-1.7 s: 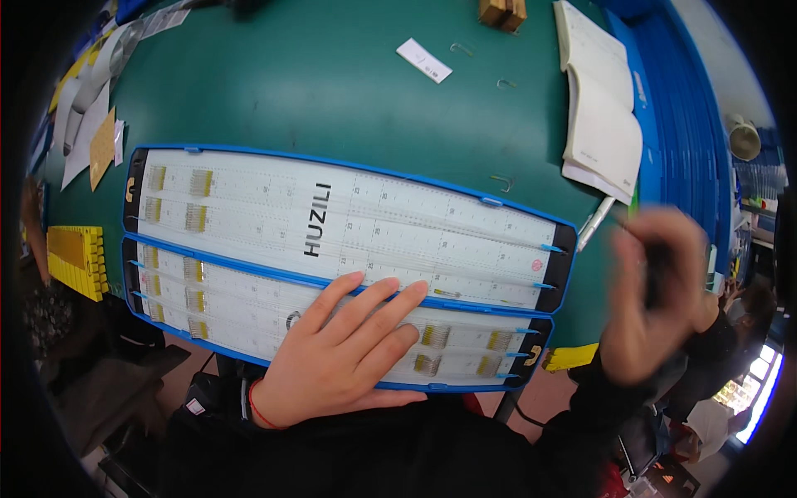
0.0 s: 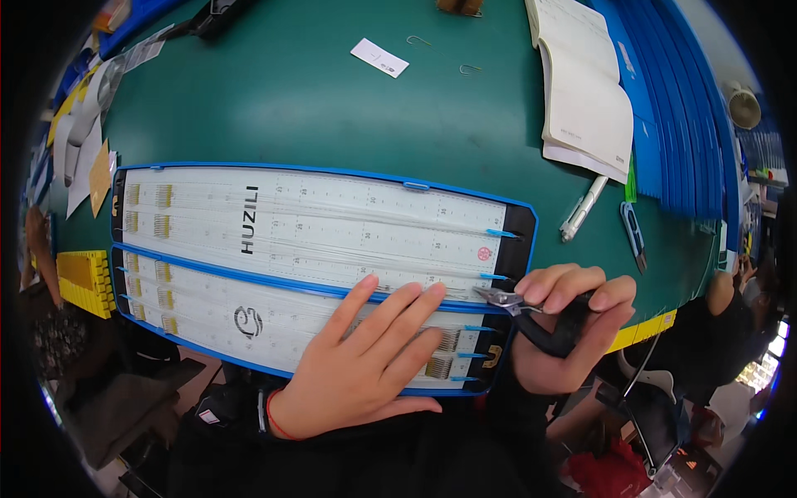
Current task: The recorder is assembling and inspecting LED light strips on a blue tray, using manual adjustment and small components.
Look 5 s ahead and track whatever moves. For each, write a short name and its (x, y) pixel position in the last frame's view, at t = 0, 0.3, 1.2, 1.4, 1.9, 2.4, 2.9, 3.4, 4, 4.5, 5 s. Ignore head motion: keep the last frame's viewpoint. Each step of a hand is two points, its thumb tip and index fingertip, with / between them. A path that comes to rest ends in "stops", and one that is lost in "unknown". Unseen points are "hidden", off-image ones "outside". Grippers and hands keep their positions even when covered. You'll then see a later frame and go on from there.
black-handled pliers: (536, 316) (531, 313) (528, 322) (528, 323) (527, 320) (530, 318) (555, 351) (589, 273) stops
blue HUZILI hook tray: (305, 284) (306, 287) (300, 291) (298, 291) (302, 289) (303, 289) (303, 282) (307, 257) (314, 245) stops
fishing line with hooks: hidden hidden hidden hidden hidden hidden hidden hidden (654, 340) (661, 284) outside
left hand: (443, 402)/(425, 337) (442, 396)/(423, 338) (435, 394)/(410, 338) (435, 396)/(403, 346) (436, 387)/(400, 351) (443, 392)/(397, 360) (435, 388)/(400, 350) (430, 380)/(401, 349) (426, 380)/(400, 350) outside/(413, 495) (163, 308)/(180, 318)
right hand: (632, 318)/(594, 299) (636, 296)/(591, 286) (635, 301)/(593, 302) (635, 306)/(592, 304) (633, 302)/(589, 305) (633, 298)/(590, 301) (643, 358)/(612, 349) (633, 336)/(652, 327) (646, 343)/(646, 345) outside outside

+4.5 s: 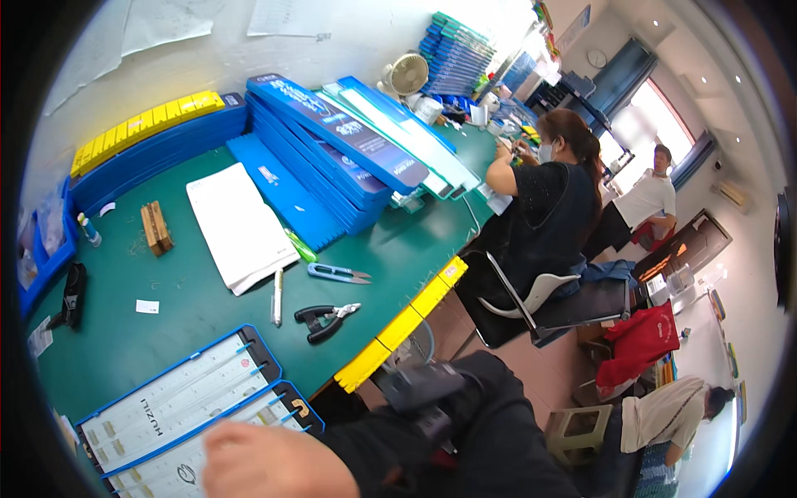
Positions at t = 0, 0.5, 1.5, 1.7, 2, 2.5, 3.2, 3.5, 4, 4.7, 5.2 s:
blue HUZILI hook tray: (199, 426) (199, 426) (199, 444) (199, 445) (198, 444) (203, 442) (230, 443) (227, 445) (224, 441) (221, 448) (222, 447)
fishing line with hooks: (329, 272) (144, 236) (109, 458) (108, 462) (111, 463) (117, 414) (143, 332) (144, 332) (149, 332) (157, 333) (157, 333)
left hand: outside (139, 481)/(151, 485) unknown
right hand: outside (153, 238)/(155, 230) (102, 455)/(102, 452) (102, 460)/(103, 457) (103, 460)/(104, 457) (117, 450)/(107, 444) (148, 328)/(149, 320) (144, 330)/(146, 321) (174, 326)/(163, 327) (233, 395)/(219, 389) (339, 338)/(322, 287)

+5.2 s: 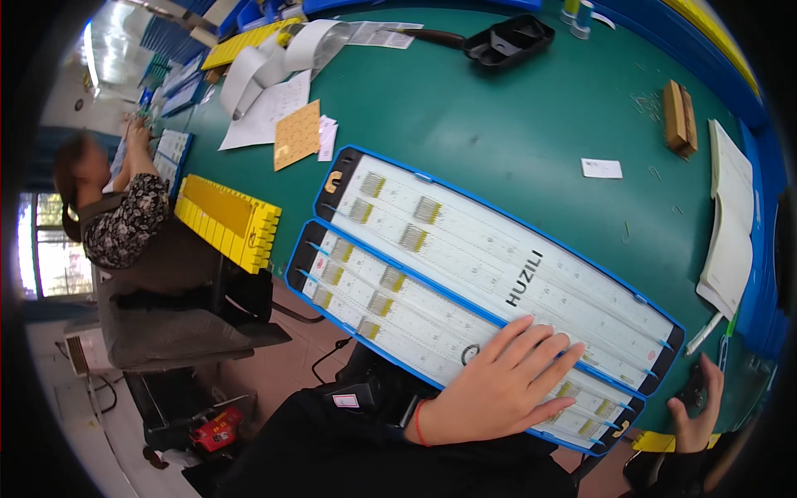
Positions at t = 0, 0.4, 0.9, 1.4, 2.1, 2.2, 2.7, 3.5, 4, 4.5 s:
black-handled pliers: (692, 391) (669, 377) (635, 367) (640, 372) (637, 370) (638, 370) (634, 368) (694, 295) (667, 356) (640, 398)
blue HUZILI hook tray: (486, 311) (509, 319) (503, 323) (512, 327) (511, 327) (511, 326) (508, 327) (493, 319) (482, 299) (492, 311)
left hand: (567, 402)/(582, 345) (553, 410)/(568, 357) (550, 424)/(555, 368) (551, 416)/(548, 368) (551, 416)/(538, 374) (552, 416)/(539, 375) (553, 420)/(541, 381) (544, 429)/(545, 379) (541, 428)/(556, 369) (537, 442)/(546, 377)
right hand: (670, 403)/(706, 357) (708, 371)/(717, 349) (683, 351)/(673, 349) (679, 355)/(681, 358) (678, 358)/(682, 357) (679, 356)/(681, 356) (679, 355)/(679, 356) (659, 282)/(674, 269) (703, 258)/(701, 256) (643, 386)/(647, 382)

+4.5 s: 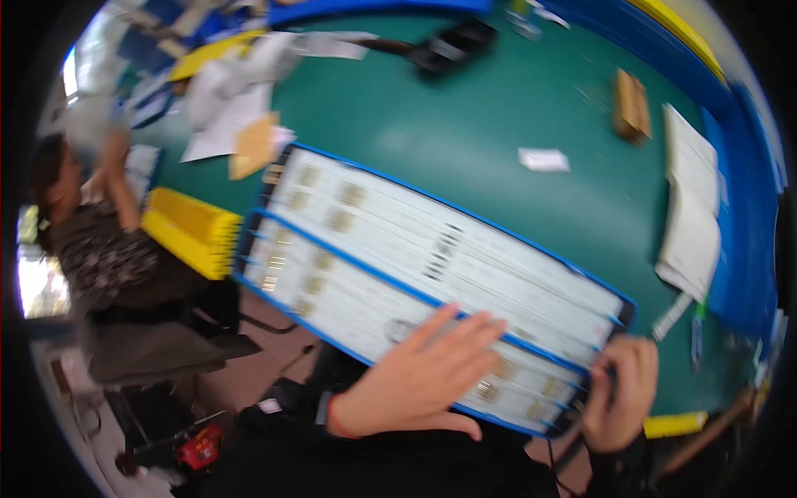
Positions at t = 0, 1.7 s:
black-handled pliers: (598, 386) (575, 445)
blue HUZILI hook tray: (426, 298) (407, 286)
left hand: (485, 434)/(487, 365) (259, 200)/(263, 200)
right hand: (600, 372)/(604, 368) (595, 409)/(593, 412)

